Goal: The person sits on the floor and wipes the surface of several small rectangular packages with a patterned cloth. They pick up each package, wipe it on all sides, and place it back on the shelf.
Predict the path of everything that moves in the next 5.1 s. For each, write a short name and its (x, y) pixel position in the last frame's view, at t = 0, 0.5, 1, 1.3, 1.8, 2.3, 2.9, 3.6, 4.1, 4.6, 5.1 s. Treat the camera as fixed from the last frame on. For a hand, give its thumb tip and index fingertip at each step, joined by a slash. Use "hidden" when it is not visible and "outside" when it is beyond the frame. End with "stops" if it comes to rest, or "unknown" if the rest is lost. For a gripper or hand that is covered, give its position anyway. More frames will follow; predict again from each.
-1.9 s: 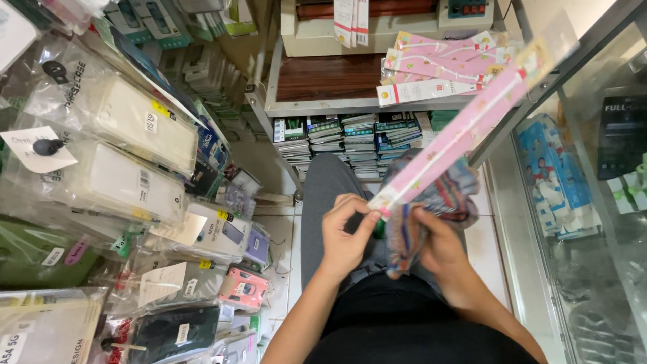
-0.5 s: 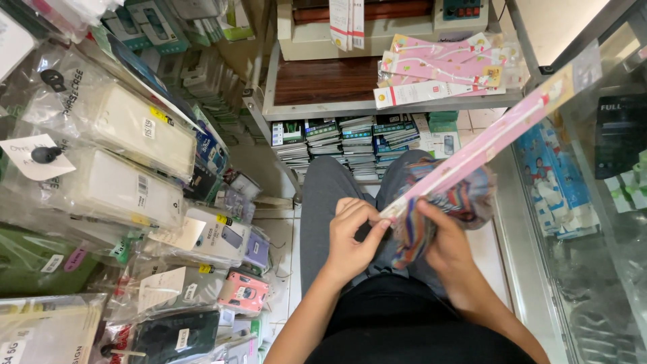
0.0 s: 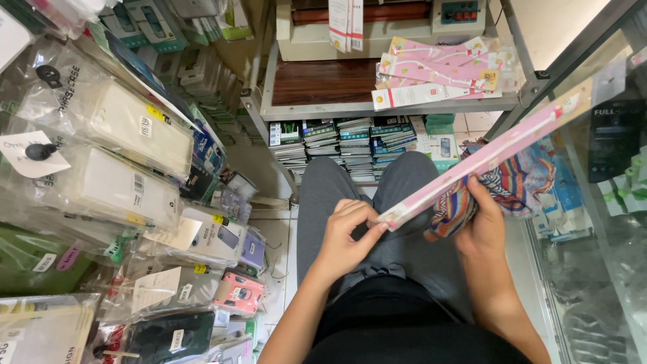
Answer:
long pink strap package: (500, 148) (506, 117) (509, 145) (505, 135) (533, 220) (529, 280) (451, 155) (434, 128) (517, 120) (538, 145) (517, 236)
striped patterned cloth: (497, 188) (457, 201) (502, 191) (489, 197) (430, 200) (439, 223) (585, 189) (419, 212) (426, 228) (469, 220) (638, 215)
left hand: (390, 223)/(379, 230) (396, 223)/(385, 230) (396, 225)/(387, 230) (383, 215)/(391, 216) (394, 224)/(401, 227) (391, 233)/(404, 235) (317, 196)/(327, 182) (380, 228)/(383, 215) (393, 235)/(395, 227) (414, 249)/(408, 254) (395, 287)/(396, 286)
right hand: (478, 181)/(469, 180) (430, 197)/(427, 195) (480, 182)/(470, 182) (473, 194)/(461, 188) (426, 228)/(439, 198) (436, 225)/(410, 212) (544, 215)/(543, 185) (383, 244)/(377, 221) (389, 219)/(379, 192) (437, 218)/(422, 201) (614, 189)/(607, 173)

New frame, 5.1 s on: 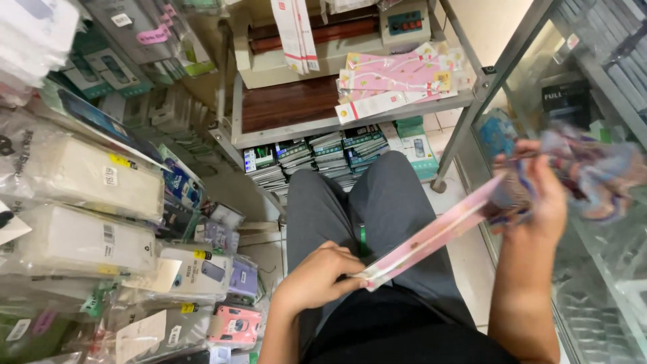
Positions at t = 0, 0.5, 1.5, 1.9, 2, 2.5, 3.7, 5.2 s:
long pink strap package: (465, 216) (366, 115) (439, 197) (425, 210) (424, 210) (324, 94) (461, 178) (476, 203)
striped patterned cloth: (566, 180) (516, 172) (493, 189) (527, 176) (526, 175) (459, 175) (465, 197) (383, 236)
left hand: (362, 283)/(364, 282) (334, 244)/(337, 237) (347, 272)/(341, 273) (312, 275)/(312, 277) (306, 275)/(303, 279) (310, 237)/(316, 236) (371, 265)/(367, 268) (360, 258)/(364, 252)
right hand: (542, 159)/(534, 146) (475, 204)/(479, 173) (479, 159)/(459, 150) (521, 154)/(503, 148) (524, 154)/(510, 146) (438, 182)/(417, 140) (454, 185)/(435, 183) (376, 250)/(359, 228)

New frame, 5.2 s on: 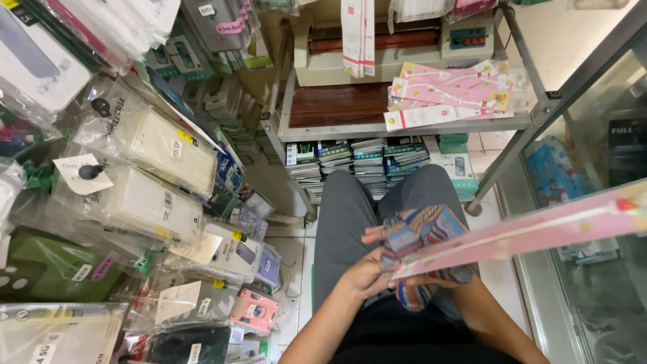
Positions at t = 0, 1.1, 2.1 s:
long pink strap package: (531, 231) (508, 175) (483, 191)
striped patterned cloth: (425, 248) (447, 246) (540, 207)
left hand: (396, 266)/(401, 261) (407, 242)/(393, 247) (369, 225)/(370, 215)
right hand: (415, 260)/(401, 236) (427, 227)/(400, 213) (555, 176)/(544, 167)

